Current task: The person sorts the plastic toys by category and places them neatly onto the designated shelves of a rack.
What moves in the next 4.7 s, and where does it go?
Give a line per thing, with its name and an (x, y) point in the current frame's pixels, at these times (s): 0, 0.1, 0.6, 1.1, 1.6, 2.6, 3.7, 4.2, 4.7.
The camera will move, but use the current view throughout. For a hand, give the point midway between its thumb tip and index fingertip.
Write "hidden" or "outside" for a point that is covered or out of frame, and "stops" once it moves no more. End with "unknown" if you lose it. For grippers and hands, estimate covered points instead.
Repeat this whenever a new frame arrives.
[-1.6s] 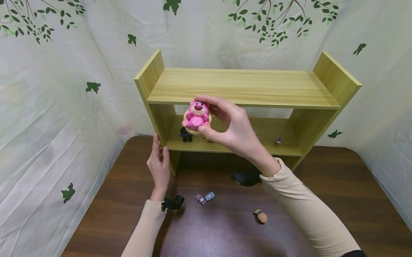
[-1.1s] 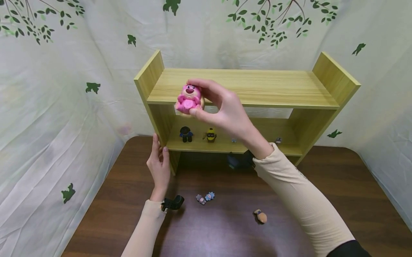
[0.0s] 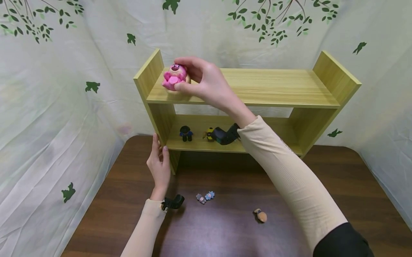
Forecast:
right hand: (169, 75) (169, 75) (166, 76) (163, 76) (165, 75) (182, 75) (202, 115) (212, 142) (221, 163)

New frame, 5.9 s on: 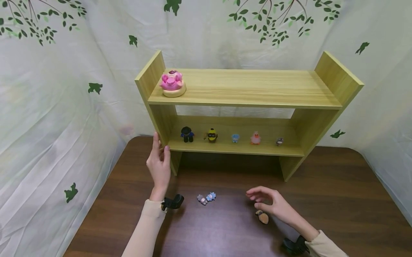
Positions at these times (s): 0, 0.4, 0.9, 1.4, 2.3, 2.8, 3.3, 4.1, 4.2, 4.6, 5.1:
small pink-hooded figurine: (262, 216) (262, 216) (262, 217) (257, 212) (248, 198) (246, 197) (245, 192) (243, 182) (242, 180) (240, 177) (236, 169)
right hand: (245, 198) (250, 209) (252, 219) (247, 212) (240, 199) (239, 194) (236, 191) (234, 182) (234, 181) (231, 177) (227, 169)

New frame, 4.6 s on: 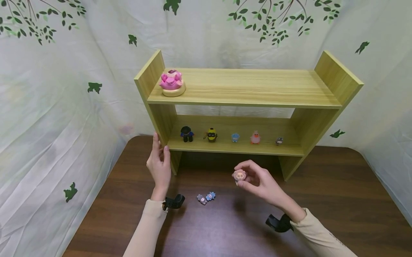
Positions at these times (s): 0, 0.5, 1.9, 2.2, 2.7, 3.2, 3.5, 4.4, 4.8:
small pink-hooded figurine: (239, 176) (235, 168) (227, 150) (225, 145) (224, 133) (221, 125) (219, 117) (213, 100) (212, 93)
right hand: (231, 177) (227, 169) (219, 152) (218, 147) (216, 134) (214, 125) (212, 117) (205, 100) (204, 92)

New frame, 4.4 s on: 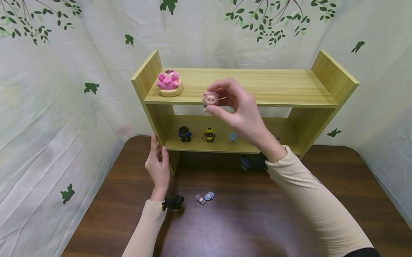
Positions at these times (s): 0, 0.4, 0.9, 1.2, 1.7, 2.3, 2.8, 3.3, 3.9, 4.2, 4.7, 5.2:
small pink-hooded figurine: (210, 100) (209, 93) (207, 87) stops
right hand: (203, 100) (201, 92) (198, 86) (198, 85) (200, 82) (201, 82) (200, 84) (202, 80) (214, 80) (219, 88) (224, 104) (224, 124)

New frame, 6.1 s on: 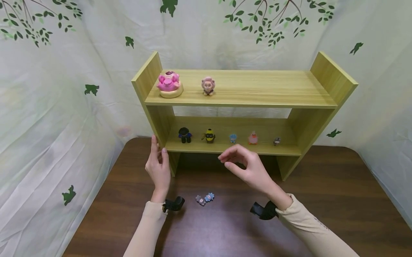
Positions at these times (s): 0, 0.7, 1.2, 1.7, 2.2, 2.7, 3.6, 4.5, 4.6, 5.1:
small blue and white figurine: (209, 197) (209, 197) (209, 197) (209, 197) (209, 197) (209, 197) (209, 197) (212, 192) (214, 192) (218, 187)
right hand: (217, 161) (215, 181) (215, 187) (213, 190) (212, 192) (208, 195) (203, 197) (207, 191) (207, 190) (210, 185)

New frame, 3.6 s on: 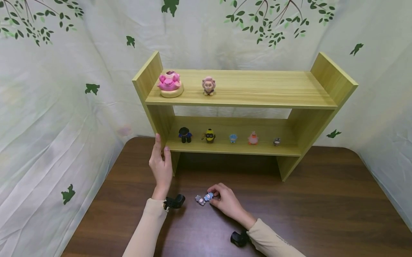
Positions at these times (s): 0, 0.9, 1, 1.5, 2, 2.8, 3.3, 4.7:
small blue and white figurine: (209, 196) (212, 192) (214, 191) (218, 187) (219, 183) (222, 178) (224, 172) (229, 153)
right hand: (203, 197) (206, 190) (207, 189) (210, 184) (210, 182) (213, 177) (216, 172) (222, 153)

